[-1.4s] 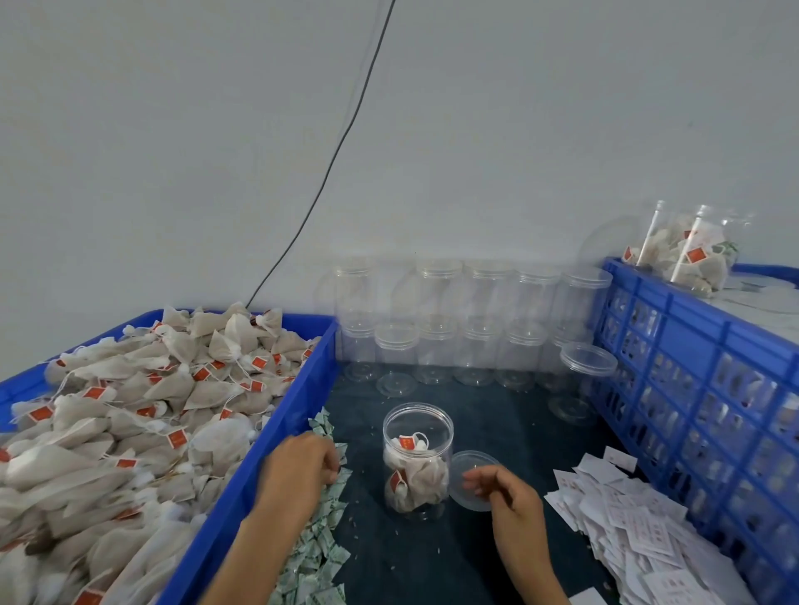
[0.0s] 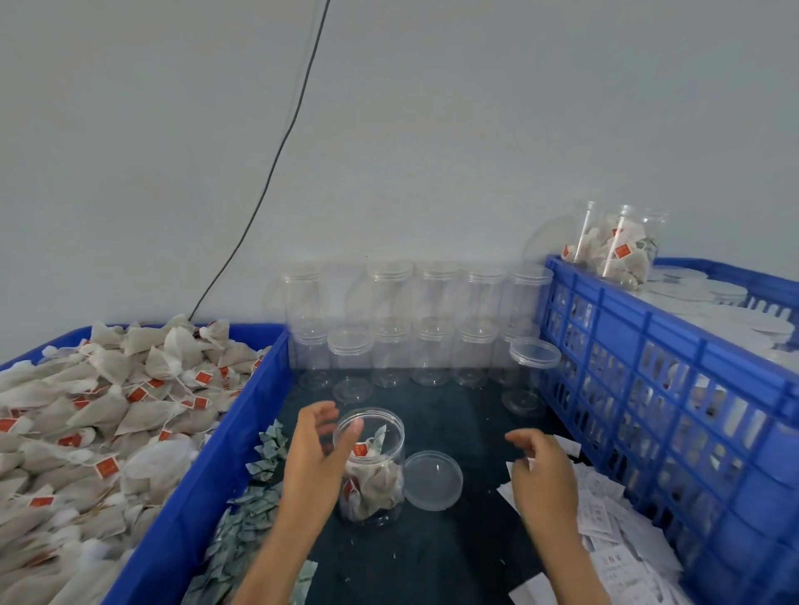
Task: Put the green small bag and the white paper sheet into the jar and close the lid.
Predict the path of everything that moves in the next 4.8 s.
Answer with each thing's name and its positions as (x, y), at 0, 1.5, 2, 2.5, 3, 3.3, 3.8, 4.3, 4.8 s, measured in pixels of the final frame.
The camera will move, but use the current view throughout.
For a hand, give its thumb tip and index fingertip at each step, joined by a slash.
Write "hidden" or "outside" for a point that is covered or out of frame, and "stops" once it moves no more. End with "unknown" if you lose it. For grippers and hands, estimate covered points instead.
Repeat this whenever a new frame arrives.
clear round lid: (432, 480) (432, 480) (432, 480) (425, 457) (370, 423) (363, 424) (363, 438) (375, 438) (375, 436)
left hand: (357, 421)/(338, 401) (408, 501)/(364, 438) (394, 508)/(341, 435) (403, 513)/(347, 436) (400, 507)/(357, 437) (402, 510)/(352, 428) (400, 518)/(352, 428) (407, 520)/(356, 425) (411, 516)/(368, 428)
right hand: (523, 464)/(505, 434) (408, 433)/(391, 442) (421, 425)/(416, 392) (401, 485)/(440, 401) (338, 457)/(360, 372) (337, 440)/(339, 391) (347, 461)/(321, 433) (355, 457)/(336, 422) (356, 446)/(335, 423)

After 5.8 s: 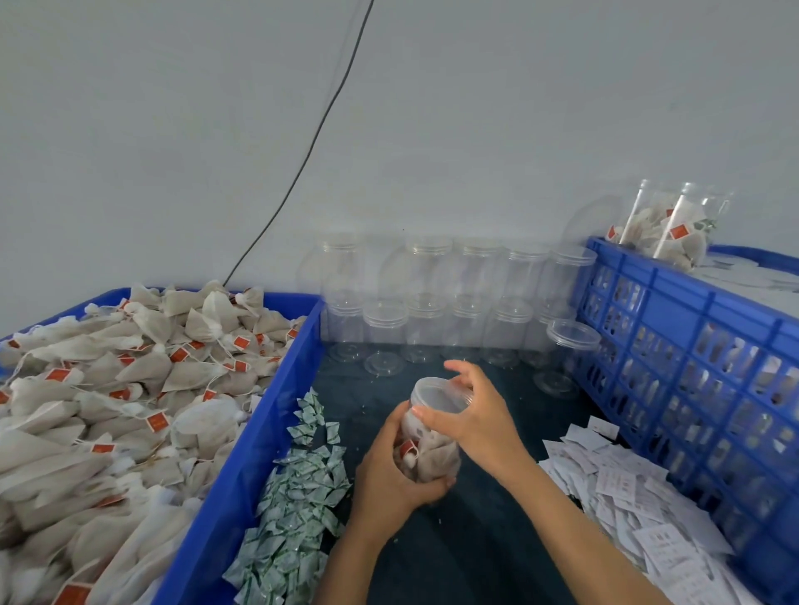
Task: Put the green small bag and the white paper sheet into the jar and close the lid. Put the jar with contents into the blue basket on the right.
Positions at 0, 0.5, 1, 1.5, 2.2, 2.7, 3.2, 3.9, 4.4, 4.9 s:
clear plastic jar: (431, 437) (446, 459) (426, 435) (435, 436) (476, 365) (673, 217) (723, 248) (743, 247) stops
clear round lid: (441, 395) (454, 394) (436, 383) (436, 384) (483, 316) (697, 162) (742, 208) (761, 200) (766, 196) (766, 196)
small green sachet: hidden (467, 430) hidden hidden (513, 349) (741, 182) (772, 231) stops
left hand: (458, 487)/(423, 403) (448, 482)/(441, 431) (456, 469)/(412, 399) (465, 475)/(429, 408) (506, 403)/(473, 345) (638, 270)/(648, 217) (696, 284)/(695, 260) (622, 288)/(622, 266) (393, 366)/(384, 347) (393, 357)/(370, 333)
right hand: (412, 409)/(440, 358) (452, 399)/(419, 370) (405, 378)/(407, 357) (408, 391)/(429, 347) (468, 386)/(506, 337) (660, 206)/(730, 196) (699, 233)/(777, 243) (683, 229)/(726, 193) (486, 348)/(488, 327) (395, 360)/(397, 338)

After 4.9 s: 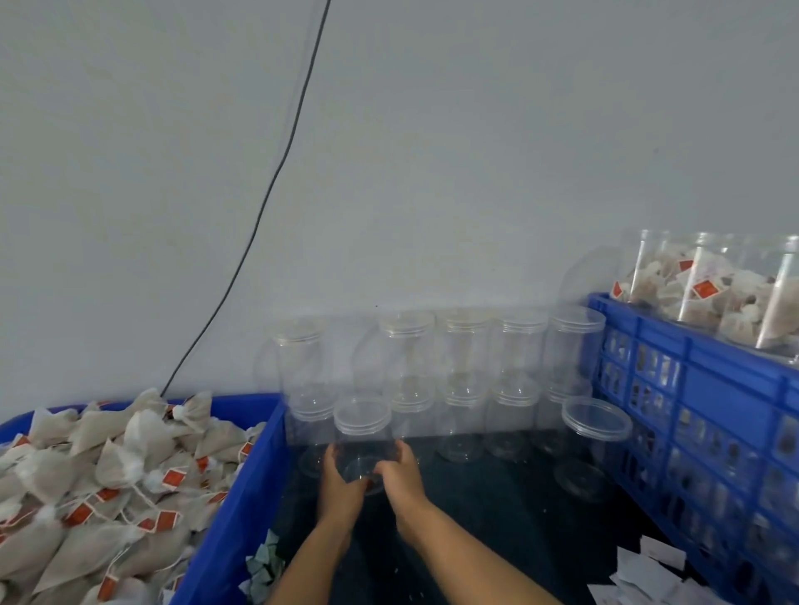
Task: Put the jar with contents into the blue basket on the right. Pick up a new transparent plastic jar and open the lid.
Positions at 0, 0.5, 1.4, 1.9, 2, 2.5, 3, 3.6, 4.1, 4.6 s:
clear plastic jar: (365, 449) (384, 465) outside outside outside outside outside outside outside outside
clear round lid: (363, 414) (392, 426) (481, 573) (476, 592) (484, 596) (480, 585) (498, 579) (517, 572) (513, 602) (523, 594)
left hand: (376, 471)/(345, 438) (404, 503)/(353, 452) outside/(408, 571) outside/(410, 565) outside/(414, 558) outside/(414, 565) outside outside/(410, 580) outside/(382, 586) (308, 549)/(297, 502)
right hand: (377, 478)/(379, 442) (404, 505)/(404, 451) (454, 586)/(469, 534) outside/(465, 525) outside/(486, 518) outside/(488, 521) outside/(495, 519) (557, 563)/(505, 555) (538, 598)/(541, 537) (394, 530)/(352, 510)

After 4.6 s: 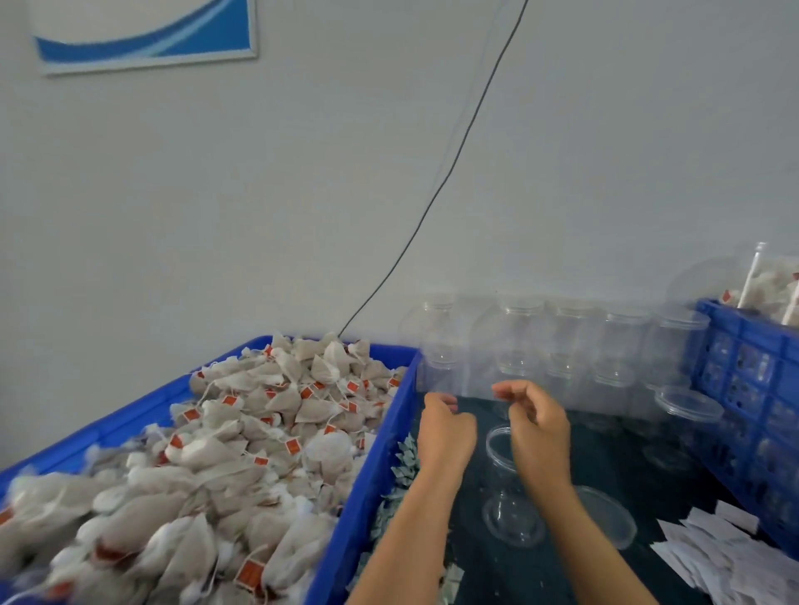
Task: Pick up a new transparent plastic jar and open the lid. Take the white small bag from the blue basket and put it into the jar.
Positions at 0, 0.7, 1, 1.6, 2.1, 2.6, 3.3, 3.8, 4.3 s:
white tea bag with red tag: hidden hidden hidden (326, 387) (343, 387) (356, 404) (539, 408) (530, 414) (521, 490)
white tea bags with red tags: hidden hidden hidden (307, 396) (297, 373) (334, 350) (472, 389) (466, 396) (499, 389)
left hand: (459, 417)/(451, 394) (319, 418)/(310, 394) (335, 423)/(308, 376) (305, 398)/(312, 396) (296, 354)/(306, 355) (355, 378)/(356, 358) (477, 393)/(477, 386) (475, 398)/(468, 389) (508, 395)/(503, 386)
right hand: (515, 412)/(494, 391) (355, 405)/(341, 391) (349, 397)/(345, 374) (336, 372)/(337, 376) (347, 348)/(339, 358) (333, 347)/(331, 359) (520, 379)/(513, 364) (530, 400)/(534, 382) (516, 375)/(513, 369)

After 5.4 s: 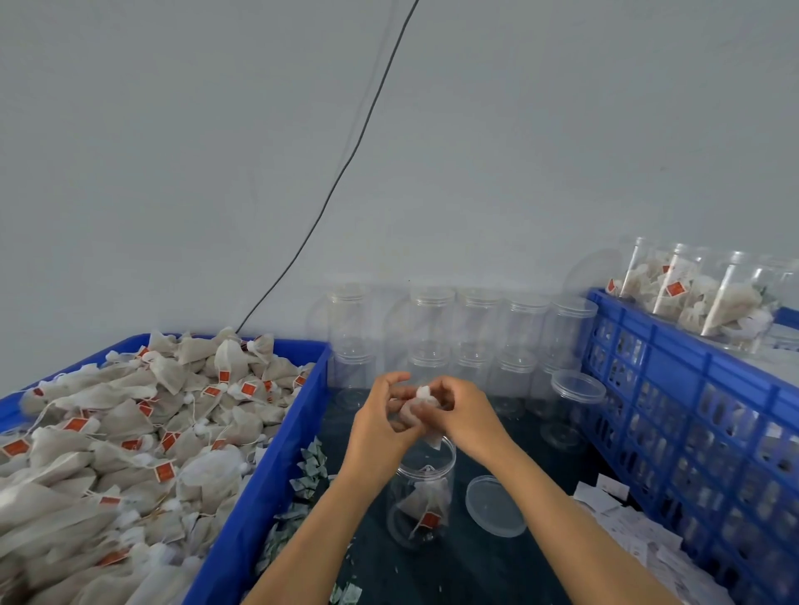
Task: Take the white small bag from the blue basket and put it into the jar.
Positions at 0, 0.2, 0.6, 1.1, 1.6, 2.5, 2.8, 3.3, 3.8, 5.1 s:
white tea bags with red tags: (422, 410) (427, 414) (434, 471) (431, 506) stops
white tea bag with red tag: hidden hidden hidden hidden hidden (192, 439) (205, 406) (346, 394) (372, 411) (421, 471)
white tea bag with red tag: hidden hidden hidden hidden hidden (231, 407) (254, 369) (393, 362) (437, 393) hidden
left hand: (427, 423)/(415, 376) (416, 415)/(414, 397) (407, 427)/(410, 422) (397, 419)/(405, 422) (250, 391)/(253, 381) (216, 439)/(200, 440) (216, 369)/(193, 386) (354, 347)/(342, 357) (378, 382)/(360, 365) (421, 450)/(419, 457)
right hand: (405, 403)/(416, 396) (427, 398)/(435, 399) (428, 422)/(438, 444) (416, 426)/(416, 443) (298, 386)/(276, 383) (232, 394)/(236, 396) (255, 355)/(261, 361) (382, 349)/(379, 355) (432, 400)/(420, 385) (451, 436)/(437, 438)

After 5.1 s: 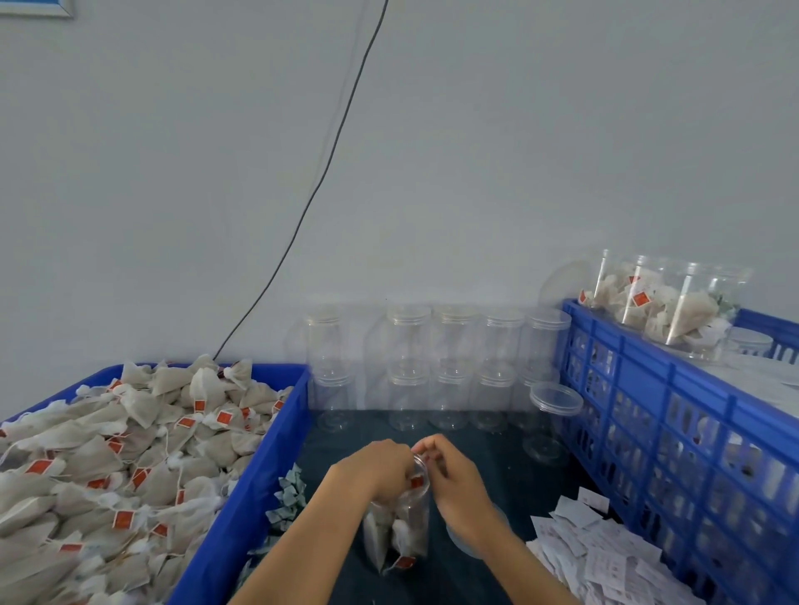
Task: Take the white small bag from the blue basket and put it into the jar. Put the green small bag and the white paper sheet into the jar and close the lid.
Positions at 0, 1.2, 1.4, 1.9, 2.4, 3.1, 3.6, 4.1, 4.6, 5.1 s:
clear plastic jar: (398, 519) (398, 519) (398, 519) (398, 519) (396, 514) (397, 504) stops
small green sachet: hidden hidden hidden (311, 541) (369, 447) hidden hidden hidden hidden hidden
white paper slip: hidden hidden hidden hidden (591, 502) (591, 502) (591, 502) (573, 503) (524, 436) (560, 512)
left hand: (397, 475)/(396, 481) (328, 475)/(347, 462) (296, 535)/(314, 523) (332, 537)/(318, 522) (369, 449)/(366, 456) (427, 541)/(374, 468) (430, 545)/(380, 480) stops
right hand: (426, 459)/(412, 462) (414, 464)/(387, 470) (427, 464)/(410, 449) (419, 505)/(416, 463) (414, 512)/(418, 464) (442, 515)/(443, 472) (534, 510)/(525, 480) (592, 512)/(587, 513) (534, 436)/(549, 446) (558, 523)/(578, 513)

